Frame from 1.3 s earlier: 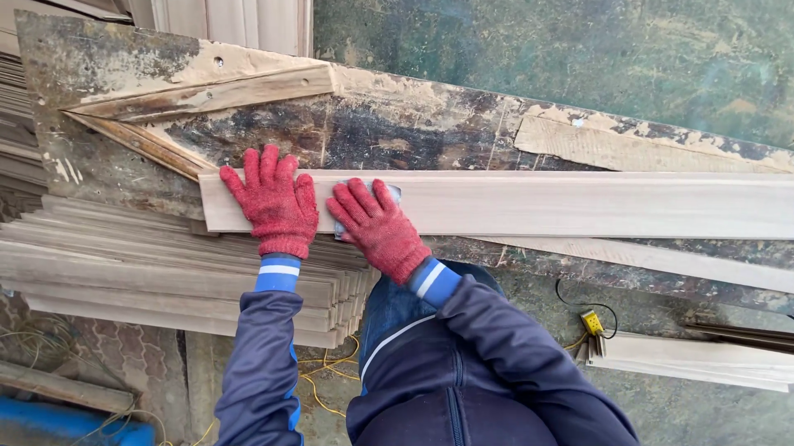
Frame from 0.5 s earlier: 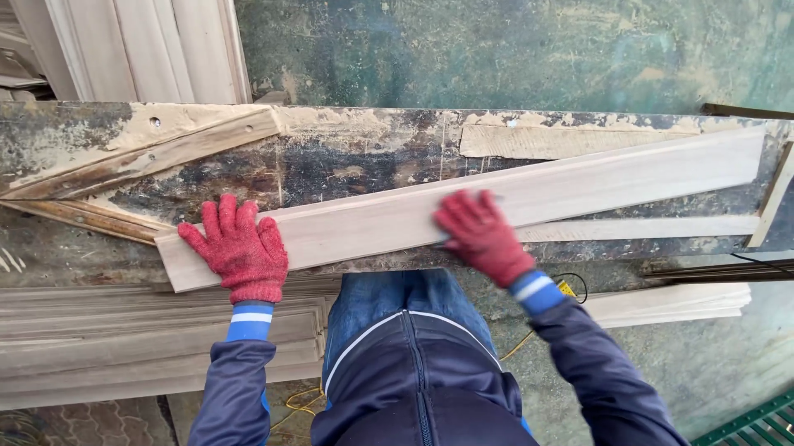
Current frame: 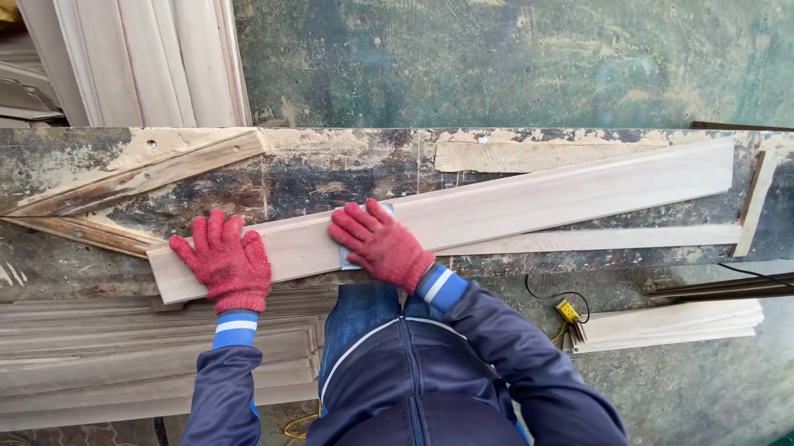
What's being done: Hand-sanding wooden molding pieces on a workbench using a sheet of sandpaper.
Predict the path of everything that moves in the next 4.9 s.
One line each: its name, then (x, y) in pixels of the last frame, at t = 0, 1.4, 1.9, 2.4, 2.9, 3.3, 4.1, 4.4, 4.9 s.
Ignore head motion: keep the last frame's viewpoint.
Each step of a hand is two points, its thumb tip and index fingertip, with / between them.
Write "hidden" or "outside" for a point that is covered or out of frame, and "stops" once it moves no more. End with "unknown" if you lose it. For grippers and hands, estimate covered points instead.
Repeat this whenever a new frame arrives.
long pale wooden molding board: (453, 217) (459, 225) (457, 225) (451, 229) (454, 231) (471, 226) (471, 220) (466, 219) (451, 221)
folded blue-grey sandpaper: (365, 235) (487, 222) (473, 233) (514, 212) (618, 181) (543, 202) (644, 152) (614, 171) (565, 204)
left hand: (256, 232)/(241, 219) (397, 214)/(388, 215) (398, 214)/(389, 215) (401, 216)/(391, 216) (402, 217)/(394, 217) (466, 192)/(435, 172) (458, 190)/(429, 169) stops
right hand: (351, 256)/(337, 223) (477, 241)/(465, 213) (465, 255)/(449, 233) (497, 229)/(494, 197) (604, 187)/(608, 155) (537, 203)/(540, 171) (627, 152)/(647, 130) (607, 174)/(621, 146) (560, 219)/(556, 186)

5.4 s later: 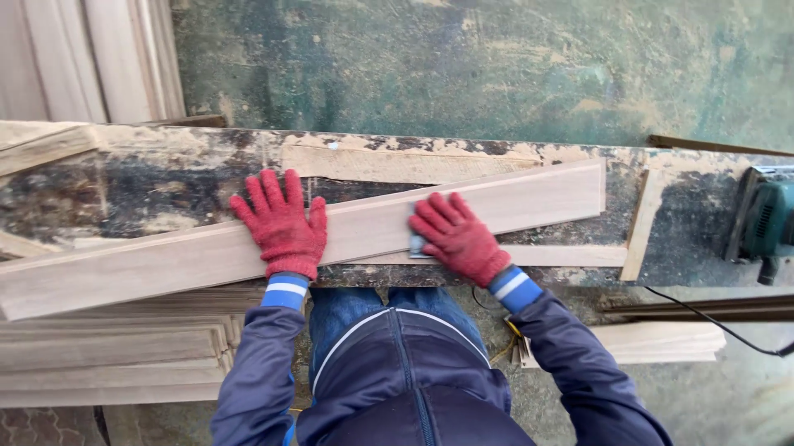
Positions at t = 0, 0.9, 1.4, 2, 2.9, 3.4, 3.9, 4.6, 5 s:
long pale wooden molding board: (316, 235) (278, 245) (233, 226) (41, 371) outside (12, 310) (136, 266) (190, 268) (248, 215)
folded blue-grey sandpaper: (429, 233) (383, 223) (433, 221) (197, 241) outside (187, 257) (230, 240) (388, 273) (422, 240)
left hand: (321, 203)/(290, 174) outside outside outside outside outside outside outside outside
right hand: (421, 249)/(414, 214) (368, 220)/(393, 187) (422, 220)/(447, 187) (182, 257)/(197, 187) outside (168, 281)/(175, 226) (225, 251)/(212, 200) (371, 280)/(398, 235) (421, 246)/(434, 207)

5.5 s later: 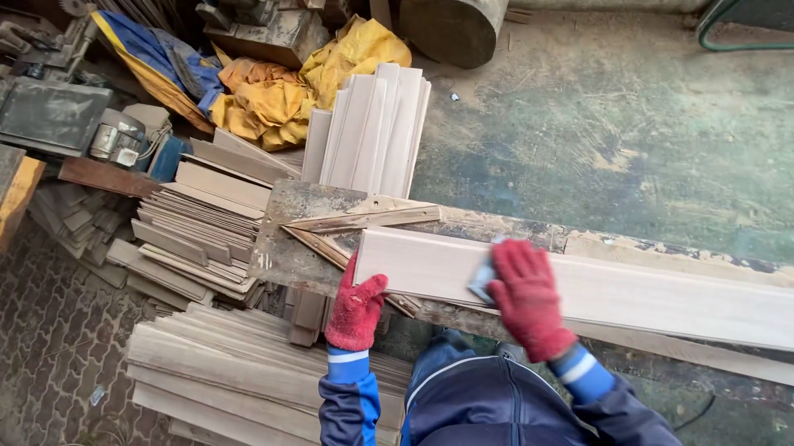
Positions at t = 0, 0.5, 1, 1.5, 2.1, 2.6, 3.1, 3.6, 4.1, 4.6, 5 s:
long pale wooden molding board: (595, 294) (523, 282) (501, 285) (460, 271) (459, 277) (458, 274) (467, 285) (457, 285) (454, 290) (455, 288) (481, 305)
folded blue-grey sandpaper: (493, 273) (407, 270) (437, 288) (391, 291) (474, 298) (384, 293) (500, 299) (521, 308) (583, 312) (477, 307) (654, 330)
left hand: (385, 279)/(363, 250) (340, 286)/(328, 260) (339, 275)/(309, 271) (345, 260)/(333, 250) (339, 261)/(334, 250) (357, 259)/(331, 249) (433, 240)/(406, 226) (441, 254)/(417, 236) (436, 257)/(417, 240) (441, 258)/(421, 239) (427, 282)/(439, 247)
right hand: (490, 285)/(492, 249) (403, 278)/(402, 246) (436, 305)/(428, 271) (389, 306)/(376, 274) (474, 315)/(465, 280) (384, 306)/(373, 273) (499, 314)/(492, 281) (520, 320)/(514, 285) (581, 326)/(573, 289) (477, 321)/(468, 286) (654, 346)/(645, 311)

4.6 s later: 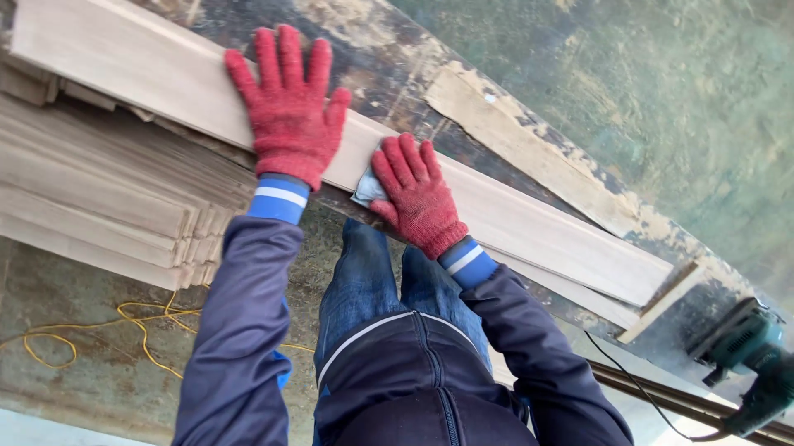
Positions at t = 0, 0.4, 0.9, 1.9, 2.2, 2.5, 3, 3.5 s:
long pale wooden molding board: (354, 149) (400, 185) (452, 212) (461, 212) (481, 219) (488, 224) (486, 231) (437, 207)
folded blue-grey sandpaper: (376, 186) (553, 266) (486, 247) (529, 276) (509, 260) (601, 291) (609, 293) (656, 314)
left hand: (348, 90)/(322, 36) (313, 120)/(353, 64) (490, 178)/(481, 141) (490, 183)/(481, 145) (484, 179)/(475, 144) (489, 183)/(478, 147) (489, 182)/(474, 143) (414, 241)/(451, 162)
right hand: (368, 206)/(375, 151) (542, 280)/(558, 244) (479, 258)/(491, 215) (522, 285)/(526, 250) (499, 273)/(504, 237) (590, 300)/(605, 272) (597, 302)/(611, 270) (611, 318)/(652, 295)

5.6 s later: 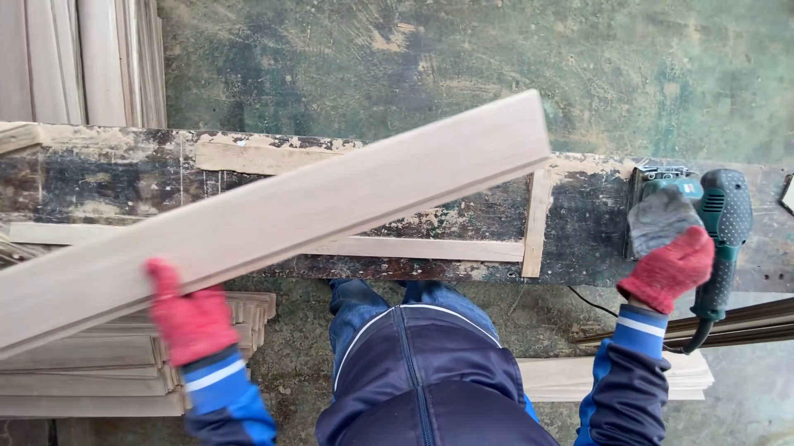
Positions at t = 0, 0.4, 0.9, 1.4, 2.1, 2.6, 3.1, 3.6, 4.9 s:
long pale wooden molding board: (242, 232) (309, 238) (352, 216) (289, 239) (209, 235) (191, 237) (203, 232) (206, 235) (188, 230)
folded blue-grey sandpaper: (661, 223) (669, 191) (564, 138) (287, 202) (101, 234) (35, 234) (5, 232) outside (68, 232)
left hand: (152, 273)/(153, 257) (295, 244)/(298, 241) (321, 210)/(341, 223) (76, 292)/(81, 292) (12, 196)/(3, 199) (3, 195)/outside (13, 214)/(9, 200) (14, 224)/(29, 203) outside/(5, 203)
right hand: (683, 222)/(676, 233) (689, 225)/(713, 210) (566, 132)/(568, 134) (298, 220)/(291, 207) (89, 266)/(95, 224) (21, 266)/(29, 226) (2, 259)/outside outside (62, 250)/(62, 225)

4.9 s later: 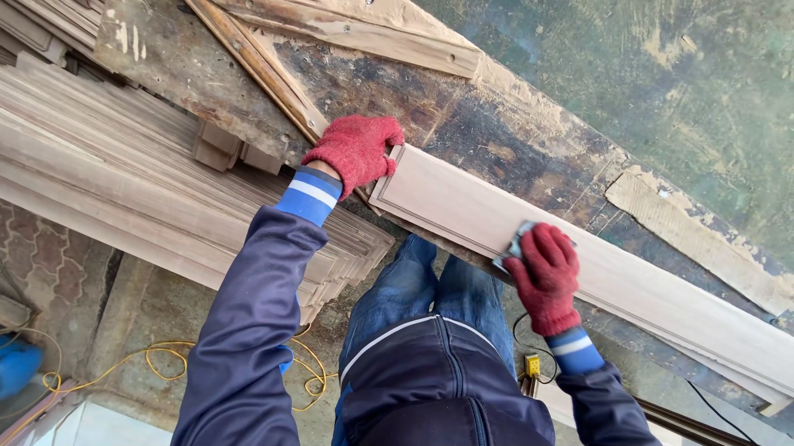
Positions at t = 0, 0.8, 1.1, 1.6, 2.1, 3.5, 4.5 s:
long pale wooden molding board: (589, 270) (585, 268) (580, 271) (594, 274) (588, 271) (591, 270) (625, 286)
folded blue-grey sandpaper: (526, 248) (393, 202) (443, 224) (480, 235) (435, 213) (482, 235) (594, 281)
left hand: (392, 166)/(393, 146) (389, 166)/(391, 144) (388, 166)/(391, 145) (387, 166)/(390, 144) (383, 164)/(386, 143) (385, 165)/(376, 150) (526, 185)/(511, 141)
right hand: (498, 255)/(513, 234) (388, 216)/(381, 196) (432, 234)/(427, 211) (469, 248)/(469, 223) (428, 218)/(425, 201) (475, 239)/(470, 221) (580, 283)/(590, 262)

